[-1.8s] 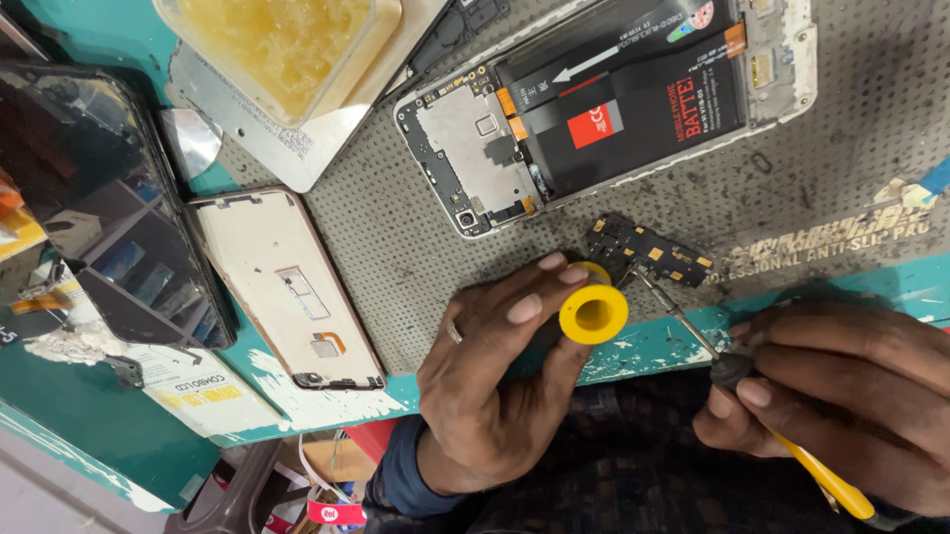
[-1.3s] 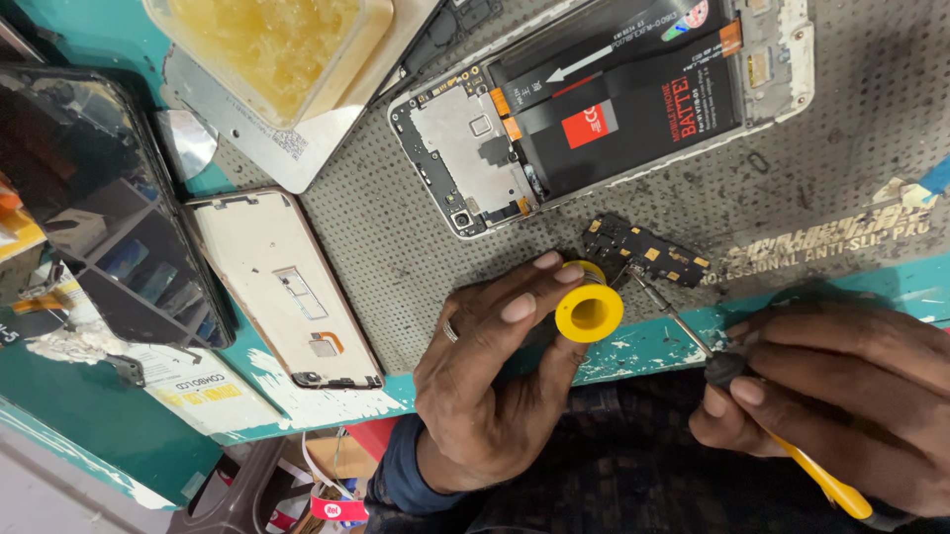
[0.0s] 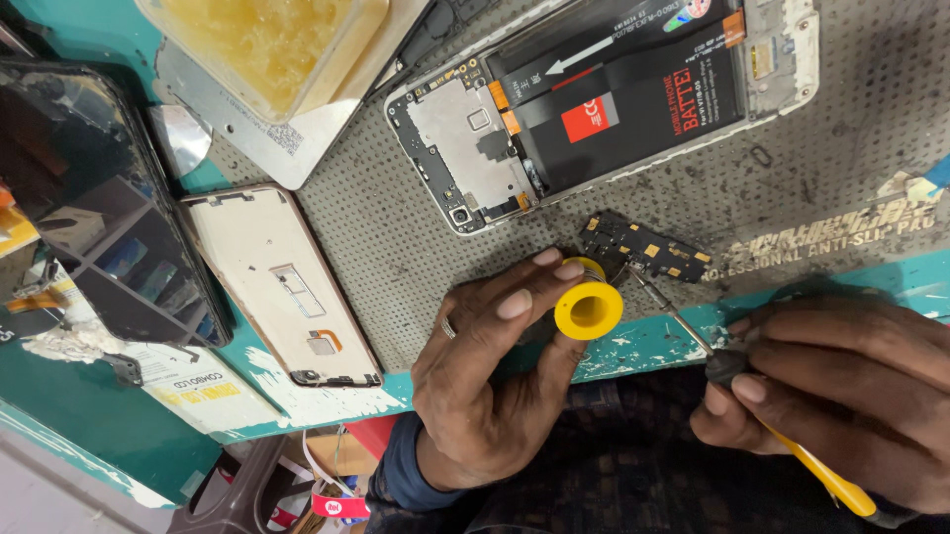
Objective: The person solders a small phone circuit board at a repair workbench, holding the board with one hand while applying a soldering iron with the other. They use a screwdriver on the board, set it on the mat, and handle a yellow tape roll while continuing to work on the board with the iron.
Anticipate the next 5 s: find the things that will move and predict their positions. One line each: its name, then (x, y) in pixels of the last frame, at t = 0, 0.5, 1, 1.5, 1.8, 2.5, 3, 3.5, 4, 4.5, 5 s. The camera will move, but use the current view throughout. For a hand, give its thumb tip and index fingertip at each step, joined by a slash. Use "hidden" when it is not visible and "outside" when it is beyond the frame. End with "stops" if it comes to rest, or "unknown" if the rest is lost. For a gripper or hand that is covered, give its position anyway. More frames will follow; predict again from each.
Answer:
yellow-handled soldering iron: (753, 393) (752, 391) (752, 389) (754, 391) (759, 397) (762, 397) (756, 395) (754, 395) (765, 407) (790, 391) (767, 390)
left hand: (593, 318)/(516, 286) (585, 325)/(509, 284) (580, 331)/(499, 290) (583, 331)/(499, 288) (583, 333)/(499, 287) (582, 337)/(492, 291) (580, 340)/(479, 290) (576, 340)/(471, 292) (578, 338)/(469, 295) (606, 323)/(499, 293) (595, 330)/(469, 314)
right hand: (710, 389)/(730, 380) (715, 388)/(731, 380) (710, 383)/(737, 375) (708, 390)/(739, 380) (709, 402)/(747, 390) (711, 395)/(749, 384) (707, 395)/(743, 384) (705, 399)/(744, 386) (724, 408)/(762, 407) (749, 386)/(794, 379) (722, 386)/(773, 383)

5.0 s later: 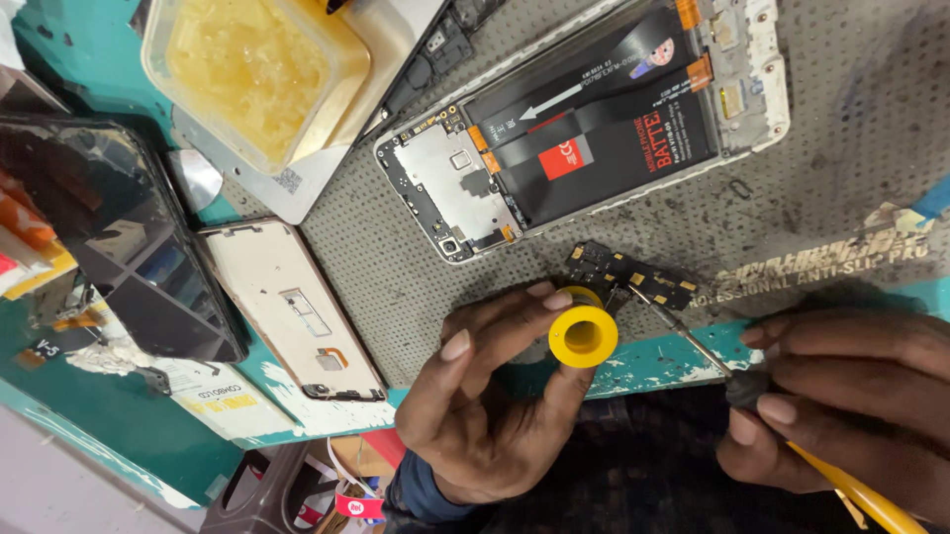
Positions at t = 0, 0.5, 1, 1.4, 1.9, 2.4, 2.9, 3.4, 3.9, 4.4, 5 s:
yellow solder wire spool: (582, 332) (583, 333) (583, 333) (582, 331) (584, 330) (574, 337) (567, 344) (568, 344) (568, 344) (558, 345) (541, 323)
yellow-handled soldering iron: (772, 412) (762, 414) (762, 414) (764, 414) (762, 409) (766, 406) (768, 410) (770, 411) (772, 408) (820, 388) (770, 369)
left hand: (592, 351)/(460, 341) (591, 354)/(458, 341) (595, 353)/(462, 335) (593, 352)/(459, 337) (591, 345)/(458, 335) (579, 364)/(443, 348) (568, 373)/(423, 358) (570, 373)/(425, 359) (572, 374)/(424, 357) (568, 366)/(417, 359) (563, 336)/(406, 336)
right hand: (728, 405)/(778, 405) (714, 416)/(754, 409) (716, 409)/(756, 405) (718, 409)/(756, 404) (713, 406)/(758, 400) (727, 404)/(760, 401) (725, 406)/(763, 402) (732, 407)/(762, 405) (735, 406)/(766, 395) (769, 388)/(828, 369) (730, 357)/(757, 341)

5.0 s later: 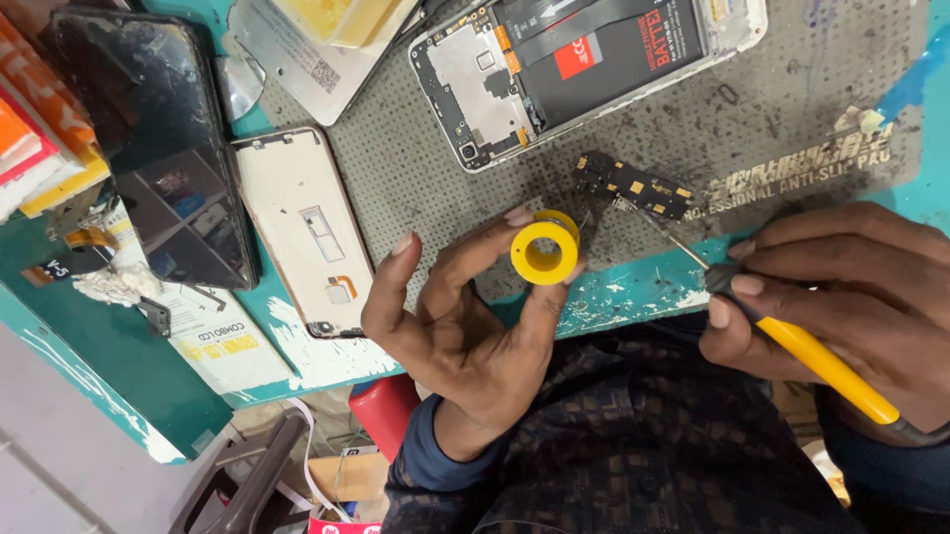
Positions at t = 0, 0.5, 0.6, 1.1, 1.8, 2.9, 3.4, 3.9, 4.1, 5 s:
yellow-handled soldering iron: (757, 310) (757, 310) (756, 309) (756, 309) (755, 312) (757, 317) (767, 317) outside (890, 285) (747, 229)
right hand: (720, 304)/(744, 283) (712, 298)/(740, 284) (716, 301)/(746, 282) (710, 296)/(743, 280) (703, 306)/(730, 290) (694, 303)/(725, 271) (732, 314)/(754, 296) outside (935, 316)/(903, 298) (674, 217)/(700, 189)

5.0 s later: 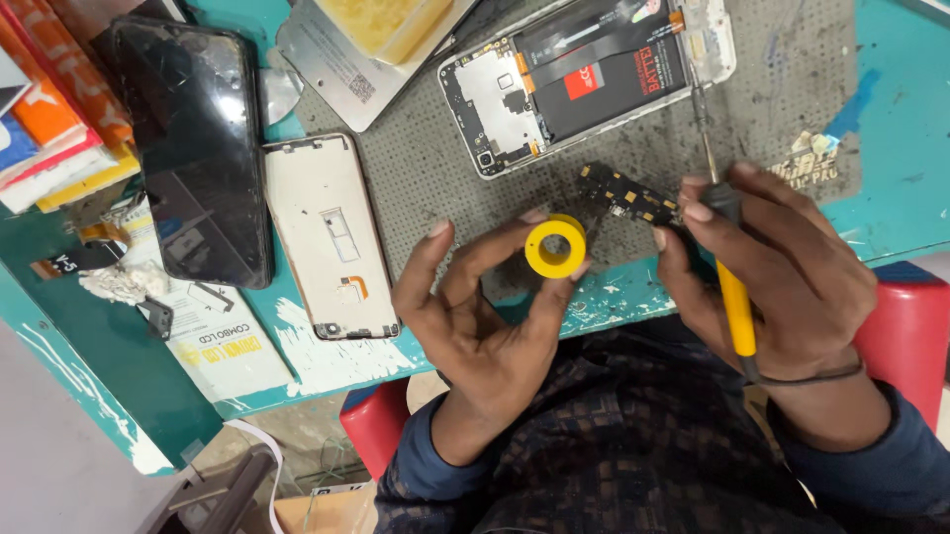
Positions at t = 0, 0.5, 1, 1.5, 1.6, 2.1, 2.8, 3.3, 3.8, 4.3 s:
yellow solder wire spool: (555, 248) (573, 260) (574, 252) (573, 243) (575, 240) (582, 233) (567, 242) (574, 248) (574, 248) (568, 255)
yellow-handled soldering iron: (726, 237) (724, 241) (710, 253) (708, 248) (712, 235) (737, 203) (699, 244) (797, 282) (801, 295) (806, 297)
small black circuit board: (628, 196) (625, 198) (628, 196) (628, 195) (627, 193) (630, 191) (599, 203) stops
left hand: (565, 273)/(447, 234) (579, 286)/(485, 240) (576, 260)/(503, 220) (579, 257)/(519, 200) (581, 259)/(524, 197) (584, 254)/(530, 189) (580, 260)/(494, 211) (584, 262)/(503, 222) (578, 268)/(515, 223) (574, 284)/(495, 239)
right hand: (661, 229)/(685, 201) (658, 246)/(691, 222) (646, 257)/(686, 233) (649, 245)/(679, 224) (655, 242)/(689, 218) (666, 220)/(703, 183) (644, 258)/(680, 230) (779, 296)/(838, 264) (782, 314)/(827, 285) (838, 349)/(820, 272)

